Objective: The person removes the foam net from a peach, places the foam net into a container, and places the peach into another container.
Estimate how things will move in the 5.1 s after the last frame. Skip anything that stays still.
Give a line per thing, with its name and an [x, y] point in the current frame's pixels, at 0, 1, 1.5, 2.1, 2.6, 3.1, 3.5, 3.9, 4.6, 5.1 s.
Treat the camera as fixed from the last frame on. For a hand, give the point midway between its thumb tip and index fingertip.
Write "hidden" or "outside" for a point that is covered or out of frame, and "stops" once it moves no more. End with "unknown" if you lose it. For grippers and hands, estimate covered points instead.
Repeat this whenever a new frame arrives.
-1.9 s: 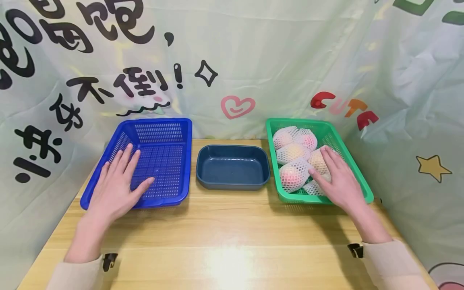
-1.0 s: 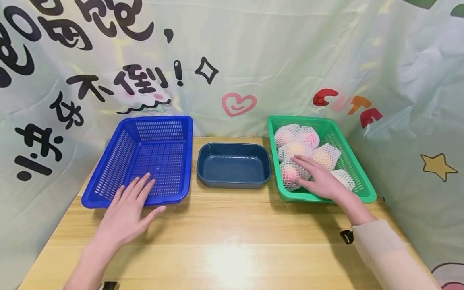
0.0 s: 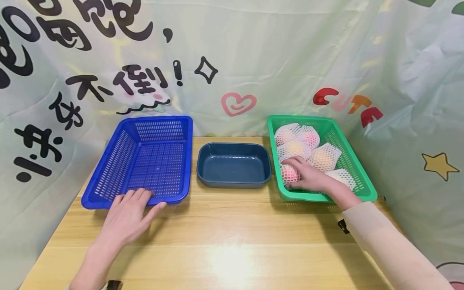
pink and yellow peach: [290, 173] [297, 163] [289, 164] [250, 187] [236, 206] [235, 210] [233, 211] [231, 212] [230, 217] [230, 217]
white foam net: [291, 172] [294, 163] [286, 165] [248, 185] [236, 203] [235, 207] [233, 208] [231, 209] [230, 213] [230, 213]
right hand: [289, 174] [295, 161] [289, 162] [249, 189] [233, 209] [231, 211] [232, 211] [235, 208] [273, 186] [309, 186]

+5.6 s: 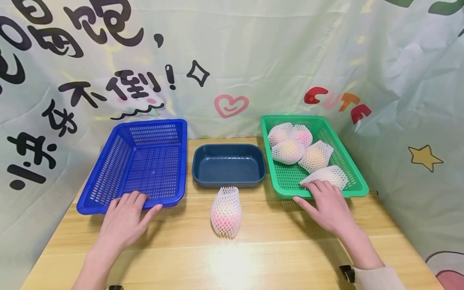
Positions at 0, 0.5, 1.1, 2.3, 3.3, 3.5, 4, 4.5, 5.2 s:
pink and yellow peach: [226, 216] [226, 216] [226, 216] [229, 217] [229, 211] [229, 201] [225, 173] [226, 162] [229, 162]
white foam net: [226, 213] [226, 213] [226, 213] [231, 217] [232, 212] [232, 202] [230, 172] [232, 162] [233, 161]
left hand: [156, 204] [166, 195] [204, 184] [240, 217] [239, 210] [239, 201] [233, 171] [232, 157] [232, 157]
right hand: [303, 193] [304, 195] [304, 195] [304, 196] [303, 188] [300, 179] [268, 172] [238, 170] [239, 167]

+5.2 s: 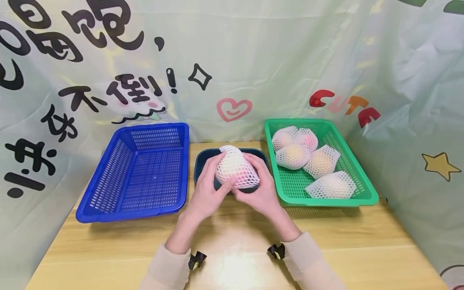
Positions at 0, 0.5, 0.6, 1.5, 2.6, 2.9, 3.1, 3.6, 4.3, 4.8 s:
pink and yellow peach: [232, 169] [235, 173] [235, 173] [233, 175] [226, 173] [223, 172] [222, 172] [218, 169] [205, 164] [167, 167]
left hand: [235, 164] [213, 161] [215, 163] [231, 177] [221, 174] [219, 173] [219, 172] [219, 169] [210, 165] [172, 167]
right hand: [242, 174] [242, 177] [243, 178] [240, 179] [240, 177] [242, 176] [243, 175] [246, 174] [254, 166] [250, 163]

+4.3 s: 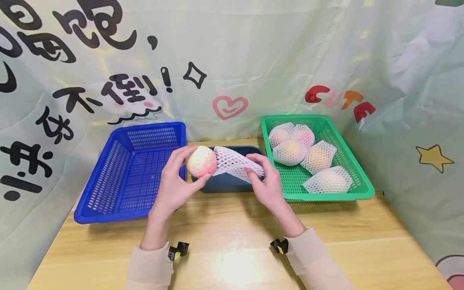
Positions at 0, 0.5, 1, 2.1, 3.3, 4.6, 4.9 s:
pink and yellow peach: [202, 162] [163, 166] [162, 178] [165, 192] [162, 187] stops
white foam net: [238, 164] [232, 165] [230, 173] stops
pale peach in white foam net: [330, 180] [330, 180] [330, 180] [330, 180] [330, 180] [323, 181] [320, 180]
left hand: [206, 163] [169, 166] [166, 179] [170, 192] [162, 173] [174, 208] [174, 208]
right hand: [250, 163] [247, 160] [244, 162] [236, 170] [262, 153] [326, 175] [323, 180]

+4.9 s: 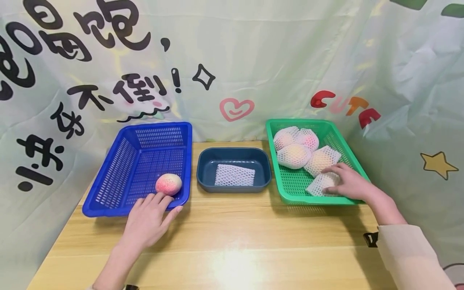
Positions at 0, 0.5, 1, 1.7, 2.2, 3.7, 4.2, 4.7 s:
pale peach in white foam net: [324, 184] [324, 185] [324, 185] [324, 179] [299, 174] [232, 221] stops
right hand: [326, 183] [326, 187] [327, 186] [327, 174] [304, 171] [231, 219] [231, 215] [243, 201]

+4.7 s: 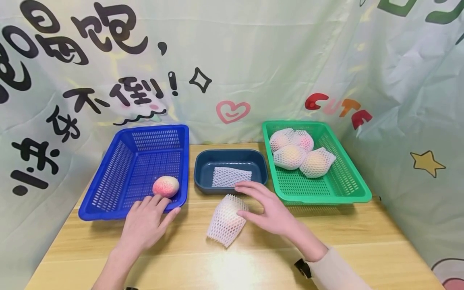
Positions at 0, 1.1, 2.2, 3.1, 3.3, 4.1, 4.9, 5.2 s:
pale peach in white foam net: [228, 219] [228, 219] [228, 219] [231, 219] [233, 218] [233, 218] [234, 202] [237, 197]
left hand: [177, 207] [177, 208] [200, 194] [240, 216] [241, 216] [240, 215] [239, 201] [243, 196]
right hand: [241, 202] [305, 197] [307, 200] [308, 200] [307, 200] [307, 199] [284, 184] [259, 182]

